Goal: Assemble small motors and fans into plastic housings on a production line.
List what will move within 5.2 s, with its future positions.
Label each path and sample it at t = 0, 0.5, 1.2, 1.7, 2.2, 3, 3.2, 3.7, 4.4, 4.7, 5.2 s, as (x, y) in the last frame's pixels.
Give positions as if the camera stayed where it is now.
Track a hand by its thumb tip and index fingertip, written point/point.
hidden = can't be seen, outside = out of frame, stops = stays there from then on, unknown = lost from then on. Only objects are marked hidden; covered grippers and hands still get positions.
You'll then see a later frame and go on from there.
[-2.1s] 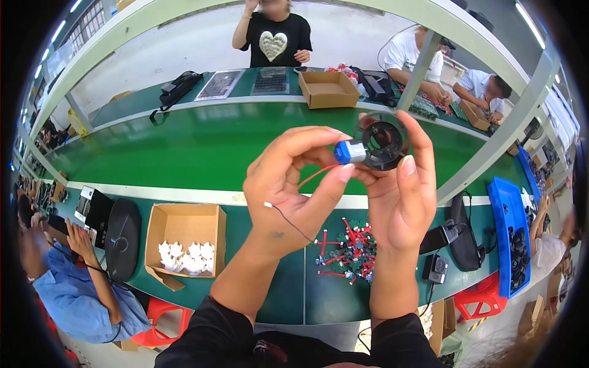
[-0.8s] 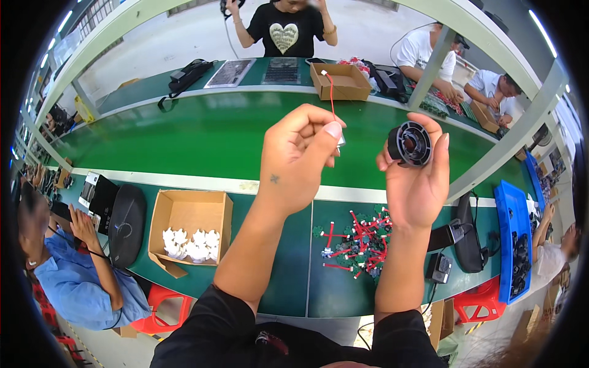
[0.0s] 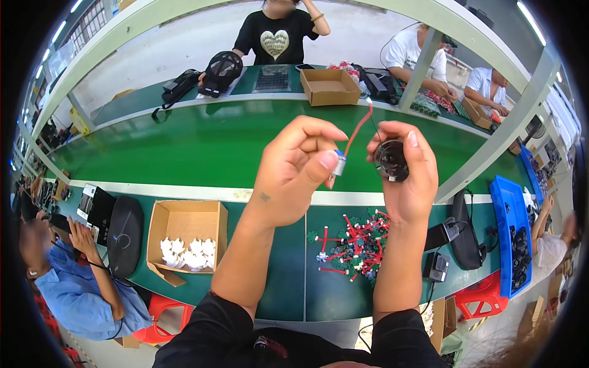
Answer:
small silver motor with blue cap and red wire: (337, 163) (332, 153) (469, 74) (515, 50) hidden hidden hidden outside (236, 157) (257, 159) (252, 148)
round black plastic housing: (392, 160) (386, 166) (412, 177) hidden hidden outside outside outside (290, 182) (299, 179) (337, 171)
small silver motor with blue cap and red wire: hidden hidden hidden outside outside outside outside outside (264, 160) (291, 154) (344, 144)
left hand: (330, 150)/(335, 135) (334, 162)/(327, 132) (354, 182)/(356, 167) (385, 296)/(386, 291) (381, 306)/(381, 300) (384, 306)/(383, 301) (384, 305)/(383, 300) (318, 187)/(341, 182) (234, 170)/(249, 136) (274, 178)/(249, 141) (274, 157)/(247, 131)
right hand: (405, 134)/(386, 134) (370, 155)/(373, 152) (387, 159)/(388, 156) unknown

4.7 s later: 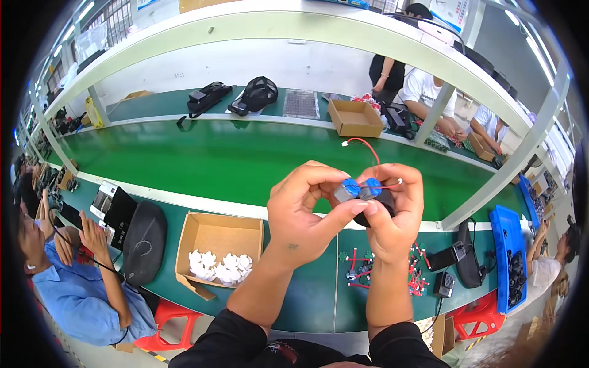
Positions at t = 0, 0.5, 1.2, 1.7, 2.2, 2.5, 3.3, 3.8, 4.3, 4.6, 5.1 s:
small silver motor with blue cap and red wire: (347, 190) (340, 180) (336, 171) (368, 188) (373, 188) (386, 201) hidden hidden hidden hidden hidden
round black plastic housing: (375, 208) (390, 202) (395, 208) (401, 218) (396, 214) (406, 229) (453, 20) (412, 297) hidden hidden hidden
small silver motor with blue cap and red wire: (371, 189) (397, 182) (409, 191) (393, 196) (384, 195) (397, 209) hidden hidden hidden hidden hidden
left hand: (358, 207)/(343, 175) (355, 189)/(339, 166) (321, 168)/(343, 164) (361, 192)/(371, 174) (374, 196)/(379, 175) (384, 217)/(389, 180) (374, 261)/(383, 192) (332, 295)/(357, 204) (346, 305)/(367, 220) (358, 316)/(374, 232) (348, 347)/(371, 250)
right hand: (360, 206)/(380, 168) (387, 188)/(400, 168) (393, 201)/(411, 183) (379, 207)/(402, 199) (366, 203)/(390, 198) (374, 212)/(401, 213) (441, 1)/(446, 0) (414, 298)/(410, 289) (507, 261)/(510, 257) (331, 363)/(332, 362) (293, 360)/(289, 357)

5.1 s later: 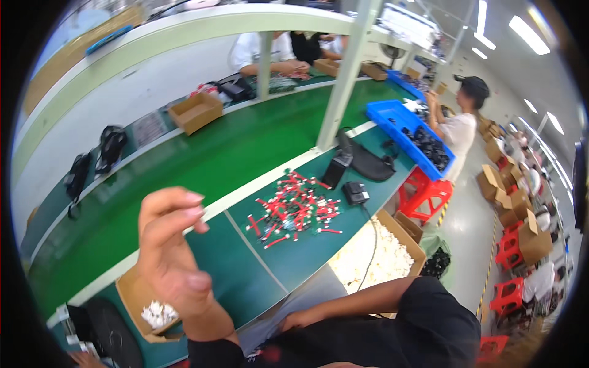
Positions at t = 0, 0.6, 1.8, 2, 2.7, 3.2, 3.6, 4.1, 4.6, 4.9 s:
left hand: (204, 290)/(191, 206) (218, 290)/(195, 206) (238, 287)/(217, 215) (227, 285)/(208, 213) (233, 287)/(207, 211) (271, 256)/(248, 207) (289, 241)/(269, 204) (259, 247)/(244, 217) (201, 266)/(231, 224) (272, 297)/(320, 246)
right hand: (290, 339)/(287, 339) (286, 341)/(290, 341) (289, 347)/(278, 351) (302, 330)/(293, 331) (294, 337)/(291, 340) (298, 332)/(293, 335) (322, 306)/(315, 304) (210, 252)/(210, 252) (185, 285)/(185, 282) (177, 293)/(182, 289)

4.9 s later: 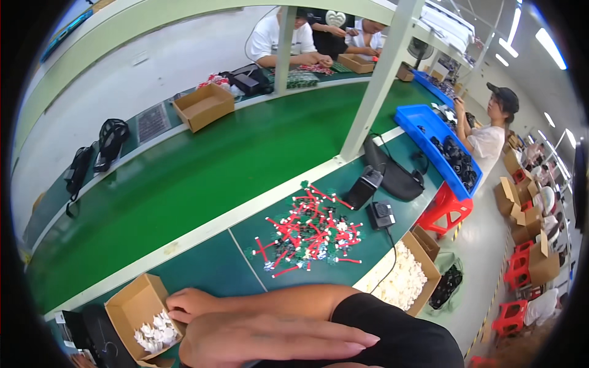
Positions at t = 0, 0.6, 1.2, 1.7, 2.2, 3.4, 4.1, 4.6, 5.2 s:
left hand: outside/(349, 349) outside/(360, 363) outside/(354, 363) outside/(342, 367) outside/(338, 367) outside/(336, 366) outside outside outside

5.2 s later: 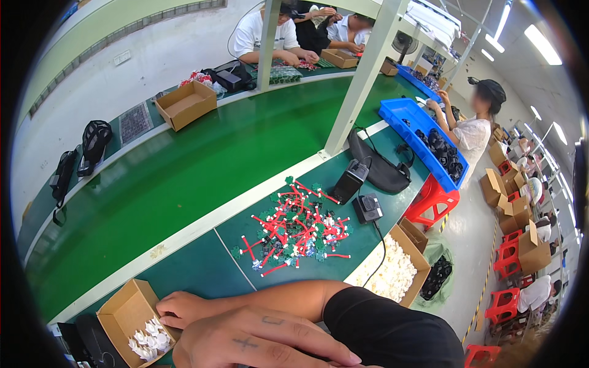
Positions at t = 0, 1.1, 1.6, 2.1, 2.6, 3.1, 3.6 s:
left hand: outside outside outside outside outside/(302, 318) (235, 313)/(273, 244) (236, 311)/(260, 299)

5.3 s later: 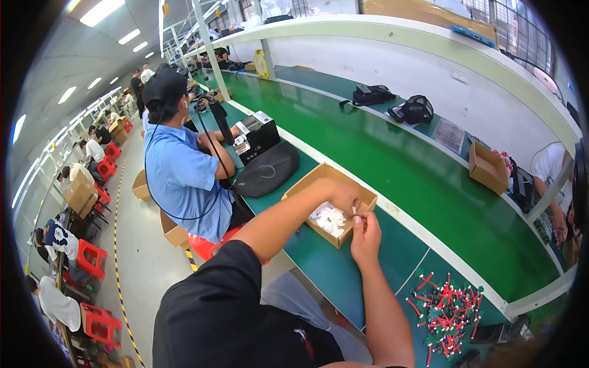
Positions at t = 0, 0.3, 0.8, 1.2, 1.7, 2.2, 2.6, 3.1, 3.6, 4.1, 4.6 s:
small white plastic fan: (354, 210) (381, 184) (372, 201) (376, 204) (376, 203) (417, 213) (417, 212) (414, 209) (413, 218) stops
left hand: (350, 215)/(353, 208) (380, 190)/(375, 187) (362, 203)/(370, 194) (364, 216)/(381, 199) (351, 213)/(371, 186) (411, 214)/(417, 207) (414, 213)/(418, 209) (413, 211)/(417, 208) (410, 206)/(420, 208) (407, 214)/(414, 208) (408, 209)/(412, 215)
right hand: (356, 218)/(357, 215) (354, 220)/(354, 219) (369, 208)/(373, 200) (375, 206)/(370, 210) (379, 205)/(378, 207) (416, 219)/(414, 217) (416, 221)/(416, 215) (412, 215)/(420, 209) (410, 224)/(415, 217) (412, 224)/(420, 217) (412, 219)/(417, 217)

